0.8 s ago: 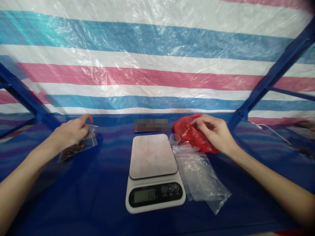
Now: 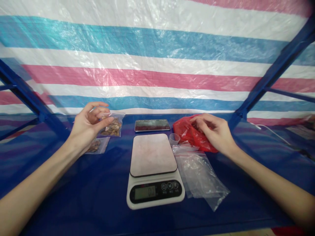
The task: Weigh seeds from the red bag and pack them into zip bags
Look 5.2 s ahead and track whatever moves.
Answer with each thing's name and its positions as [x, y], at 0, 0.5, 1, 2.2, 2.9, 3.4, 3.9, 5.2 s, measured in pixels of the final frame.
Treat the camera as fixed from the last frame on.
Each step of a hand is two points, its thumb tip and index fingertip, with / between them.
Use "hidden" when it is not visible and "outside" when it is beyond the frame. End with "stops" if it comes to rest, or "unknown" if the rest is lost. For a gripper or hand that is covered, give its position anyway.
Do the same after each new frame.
small clear zip bag of seeds: [110, 125] [148, 112] [158, 95] [157, 110] [154, 101] [151, 99] [152, 99] [152, 102]
left hand: [116, 119]/[107, 107] [152, 103]/[150, 84] [165, 89]/[169, 60] [165, 102]/[158, 109] [158, 100]/[157, 107] [159, 97]/[157, 104] [160, 95]/[161, 102] [159, 102]/[160, 107]
right hand: [196, 119]/[191, 123] [170, 108]/[164, 115] [164, 84]/[170, 86] [143, 93]/[154, 102] [145, 88]/[157, 101] [145, 87]/[155, 98] [149, 86]/[155, 97] [150, 95]/[154, 102]

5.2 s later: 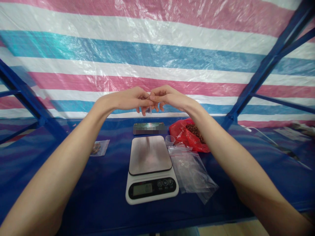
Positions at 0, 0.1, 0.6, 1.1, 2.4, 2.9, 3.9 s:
left hand: [155, 107]/[156, 111] [154, 107]/[156, 111] [154, 107]/[156, 109] [150, 105]/[151, 109] [152, 103]/[148, 109] [153, 104]/[148, 110] [146, 100]/[139, 104]

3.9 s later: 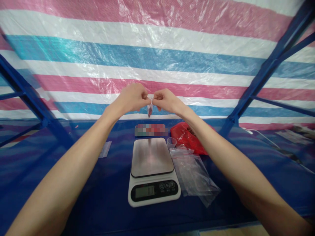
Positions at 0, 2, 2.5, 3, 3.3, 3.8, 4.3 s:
small clear zip bag of seeds: [150, 108] [152, 96] [187, 93] [205, 118] [201, 121] stops
left hand: [148, 102]/[142, 106] [147, 91]/[143, 98] [137, 87]/[133, 102] [107, 120]/[107, 125] [106, 122]/[105, 127] [101, 121]/[102, 126] [100, 122]/[100, 127]
right hand: [153, 103]/[157, 105] [153, 87]/[152, 97] [190, 87]/[190, 95] [203, 110]/[207, 117] [196, 114]/[201, 116] [200, 119]/[205, 123] [202, 117]/[209, 123]

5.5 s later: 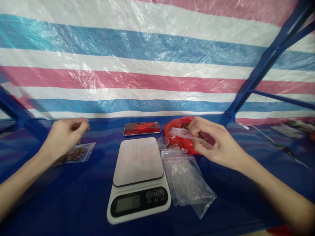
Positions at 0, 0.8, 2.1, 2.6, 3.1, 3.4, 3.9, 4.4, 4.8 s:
small clear zip bag of seeds: [187, 137] [161, 135] [182, 173] stops
small clear zip bag of seeds: [75, 155] [75, 155] [134, 87] [139, 88] [144, 90] [142, 99] [140, 105] stops
left hand: [87, 124]/[87, 131] [145, 148]/[135, 157] [130, 78]/[128, 85] [132, 79]/[131, 78] [148, 80]/[141, 96] [143, 86]/[144, 99] [141, 92]/[141, 104] [138, 96]/[136, 106] [138, 96]/[135, 105]
right hand: [192, 141]/[197, 143] [168, 144]/[175, 142] [131, 79]/[141, 85] [141, 84]/[147, 85] [136, 82]/[144, 89] [132, 88]/[141, 96] [132, 93]/[138, 99] [137, 97]/[138, 100] [137, 96]/[139, 100]

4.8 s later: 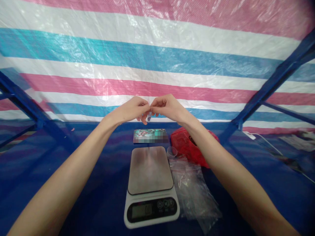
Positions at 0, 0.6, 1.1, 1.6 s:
small clear zip bag of seeds: [149, 115] [149, 116] [152, 112] [152, 102]
left hand: [151, 109]/[148, 117] [148, 114]/[146, 119] [153, 112]/[145, 119] [150, 100]/[148, 110]
right hand: [150, 110]/[151, 113] [152, 111]/[157, 117] [155, 110]/[158, 112] [154, 98]/[148, 96]

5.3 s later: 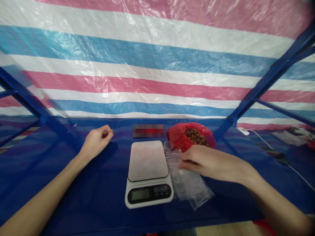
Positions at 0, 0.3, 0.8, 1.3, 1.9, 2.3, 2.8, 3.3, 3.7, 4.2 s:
right hand: [178, 165]/[190, 172] [183, 128]/[191, 140] [190, 126]/[195, 137] [187, 127]/[192, 137] [197, 126]/[200, 136] [200, 125]/[205, 139] [194, 128]/[199, 140] [198, 122]/[200, 132] [194, 130]/[193, 127] [192, 133]/[190, 130]

